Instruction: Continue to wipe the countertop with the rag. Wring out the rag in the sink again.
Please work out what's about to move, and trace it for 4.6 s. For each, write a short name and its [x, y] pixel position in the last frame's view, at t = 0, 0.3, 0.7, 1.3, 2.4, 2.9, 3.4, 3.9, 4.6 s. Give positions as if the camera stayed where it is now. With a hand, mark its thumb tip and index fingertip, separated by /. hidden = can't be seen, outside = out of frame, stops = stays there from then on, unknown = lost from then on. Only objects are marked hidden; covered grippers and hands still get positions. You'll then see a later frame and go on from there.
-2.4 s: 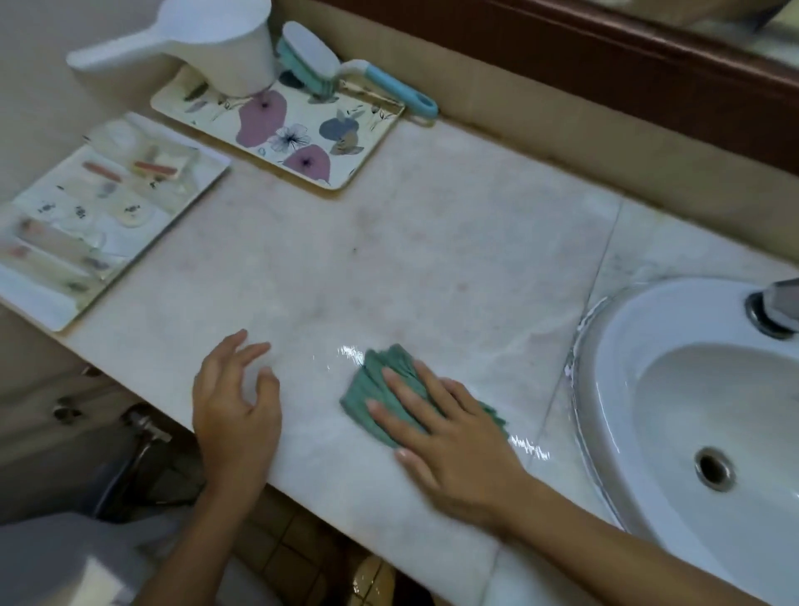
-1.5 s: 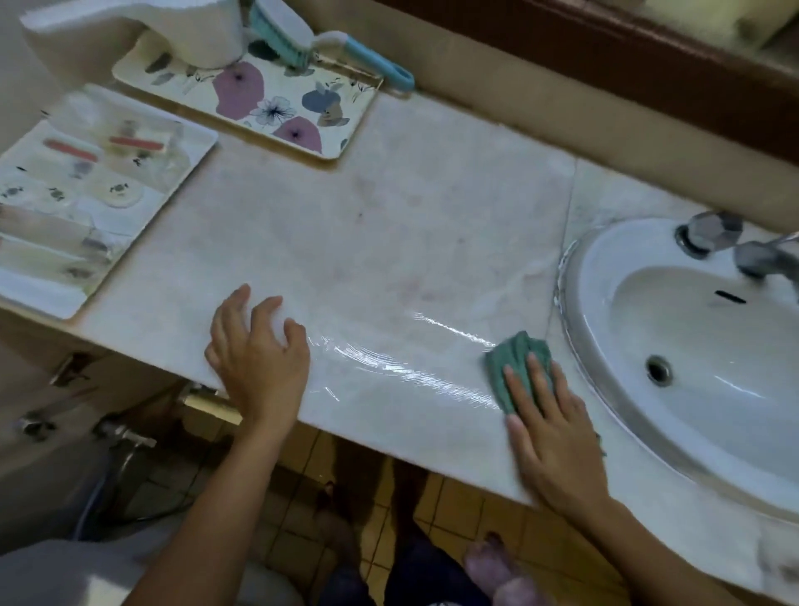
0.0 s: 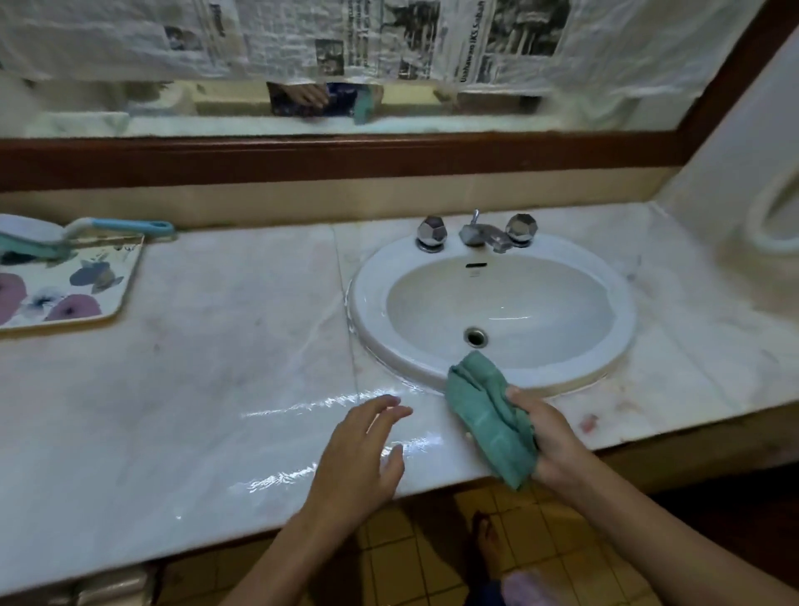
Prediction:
green rag: [489, 419] [575, 384] [584, 284] [564, 251] [558, 259] [555, 261] [549, 301] [585, 332] [764, 296]
left hand: [397, 448]/[409, 409] [531, 385]/[539, 338] [541, 289]/[538, 276] [594, 274]/[569, 261] [546, 264]/[536, 261] [551, 299]/[556, 275] [544, 317]/[532, 299] [547, 293]/[547, 300] [641, 324]/[628, 298]
right hand: [498, 394]/[477, 393] [567, 367]/[533, 359] [593, 316]/[615, 299] [565, 258]/[563, 243] [576, 266]/[567, 260] [567, 266]/[556, 227] [553, 325]/[565, 315] [598, 327]/[578, 337] [764, 333]/[750, 317]

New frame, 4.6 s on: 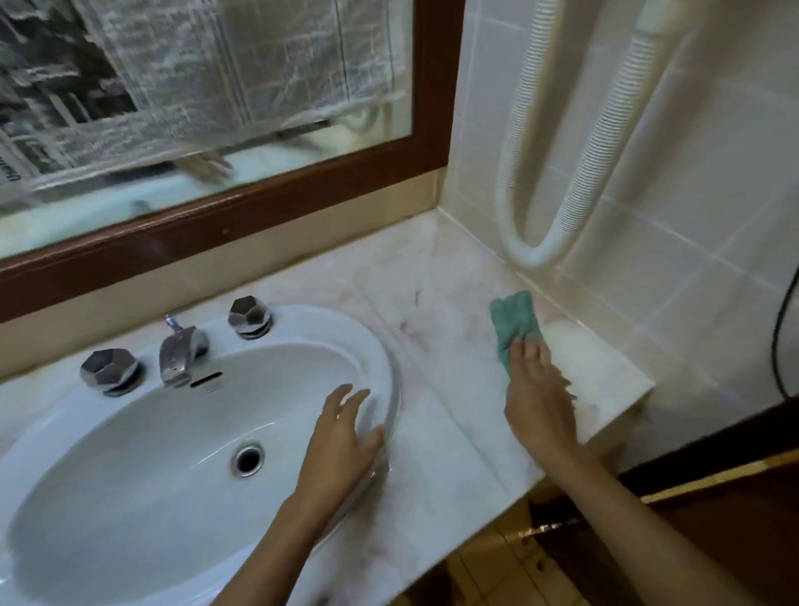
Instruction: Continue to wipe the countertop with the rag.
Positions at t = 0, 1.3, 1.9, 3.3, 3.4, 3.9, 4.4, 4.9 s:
green rag: [517, 331] [412, 354] [438, 354] [440, 408] [418, 444] [427, 411] outside outside
left hand: [379, 424]/[367, 386] [395, 380]/[356, 355] [407, 385]/[377, 361] [330, 496]/[325, 477] [282, 535]/[274, 511] [251, 558]/[254, 535] outside outside
right hand: [519, 385]/[515, 357] [413, 386]/[402, 357] [434, 384]/[434, 351] [429, 441]/[433, 399] [421, 490]/[409, 441] [413, 441]/[422, 400] outside outside

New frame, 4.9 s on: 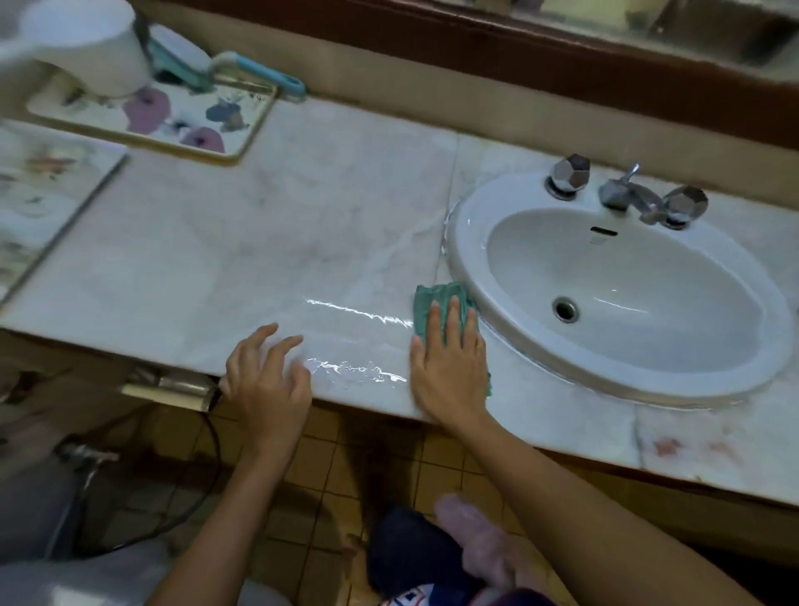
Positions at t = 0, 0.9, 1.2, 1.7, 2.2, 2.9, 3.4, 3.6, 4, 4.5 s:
green rag: [444, 319] [313, 244] [398, 181] [278, 296] [133, 276] [267, 293] [305, 249] [332, 262] [353, 274] [379, 205]
left hand: [294, 366]/[299, 343] [247, 285]/[244, 267] [248, 283]/[247, 268] [127, 315]/[136, 295] [73, 327]/[82, 301] [194, 308]/[215, 292] [212, 297]/[236, 280] [234, 302]/[255, 284] [368, 266]/[378, 238] [405, 197]/[412, 170]
right hand: [419, 335]/[441, 299] [311, 276]/[305, 242] [386, 198]/[397, 177] [298, 324]/[271, 299] [134, 311]/[127, 275] [268, 324]/[261, 292] [313, 237]/[301, 227] [353, 248]/[342, 252] [468, 270]/[476, 263] [474, 272]/[486, 299]

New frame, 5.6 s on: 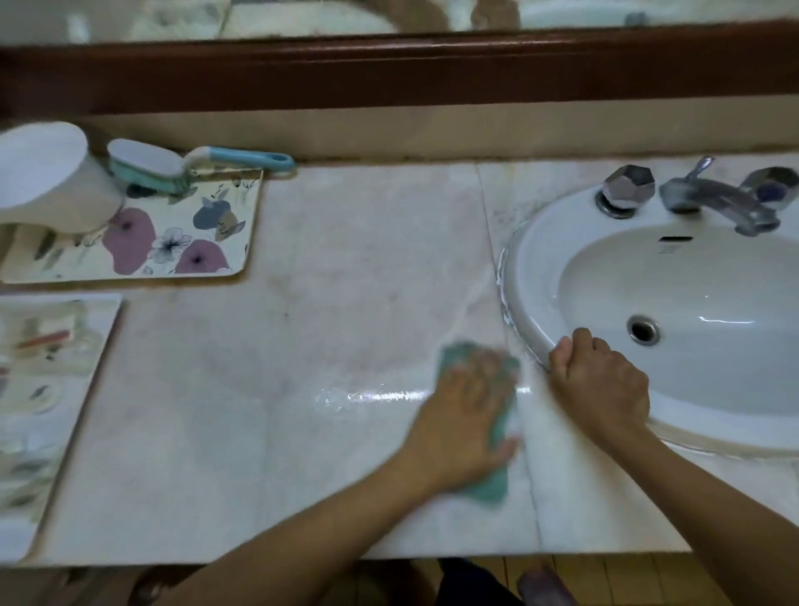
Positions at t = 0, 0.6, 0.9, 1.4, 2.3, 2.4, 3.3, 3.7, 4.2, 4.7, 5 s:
green rag: [478, 419] [419, 478] [225, 398] [505, 389] [647, 497] [644, 498] outside outside outside outside outside
left hand: [513, 435]/[504, 368] [457, 484]/[438, 414] [253, 373]/[216, 347] [558, 371]/[516, 333] [715, 486]/[647, 437] [725, 503]/[667, 438] outside/[763, 448] outside outside outside outside
right hand: [570, 343]/[584, 355] [572, 339]/[581, 359] [573, 338]/[582, 356] outside/[787, 399] outside/[794, 421] outside/[796, 419] outside outside outside outside outside

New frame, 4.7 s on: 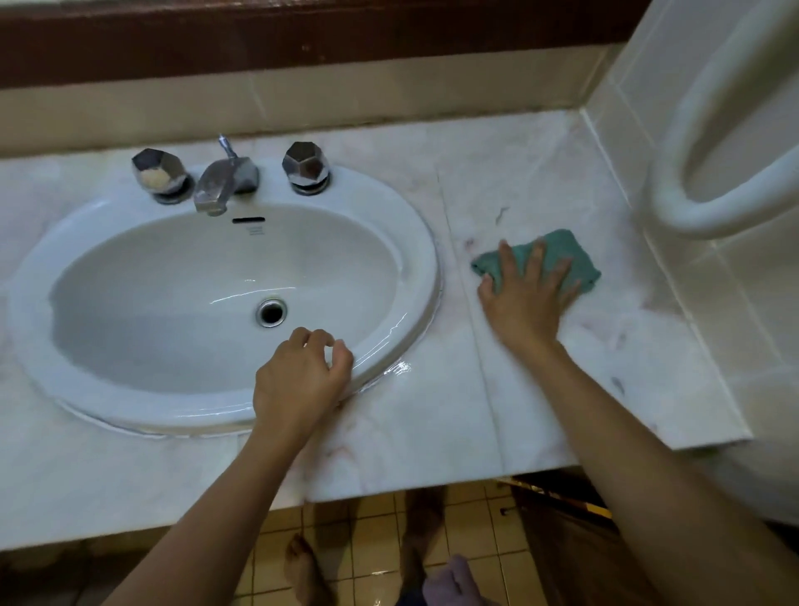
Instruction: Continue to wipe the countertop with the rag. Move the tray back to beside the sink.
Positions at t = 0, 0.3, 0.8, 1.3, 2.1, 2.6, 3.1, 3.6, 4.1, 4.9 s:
green rag: [539, 264] [456, 406] [37, 551] outside outside stops
white tray of toiletries: outside outside outside outside outside outside outside outside [17, 519] [403, 318]
left hand: [332, 343]/[332, 346] [312, 369]/[323, 353] outside outside outside outside outside outside outside [282, 300]/[284, 266]
right hand: [487, 279]/[507, 246] [397, 433]/[409, 384] outside outside outside outside outside outside [120, 536]/[163, 508] [532, 314]/[556, 308]

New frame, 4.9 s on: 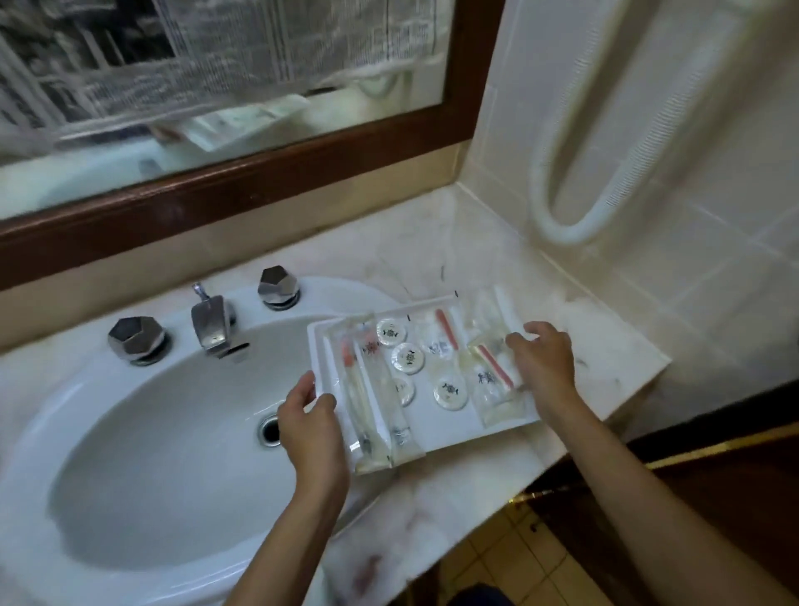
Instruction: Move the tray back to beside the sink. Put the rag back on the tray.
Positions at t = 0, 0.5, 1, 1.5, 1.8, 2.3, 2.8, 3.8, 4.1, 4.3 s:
white tray of toiletries: [422, 375] [421, 241] [417, 224] [419, 222] [426, 221] [426, 221] hidden hidden hidden hidden
left hand: [323, 401]/[308, 372] [367, 252]/[366, 241] [382, 233]/[357, 249] [381, 242]/[348, 236] [386, 266]/[377, 250] [343, 356]/[343, 338] outside outside outside outside
right hand: [513, 332]/[523, 322] [468, 217]/[478, 216] [456, 198]/[465, 198] [454, 209]/[462, 201] [450, 236]/[448, 224] [373, 328]/[364, 320] outside outside outside outside

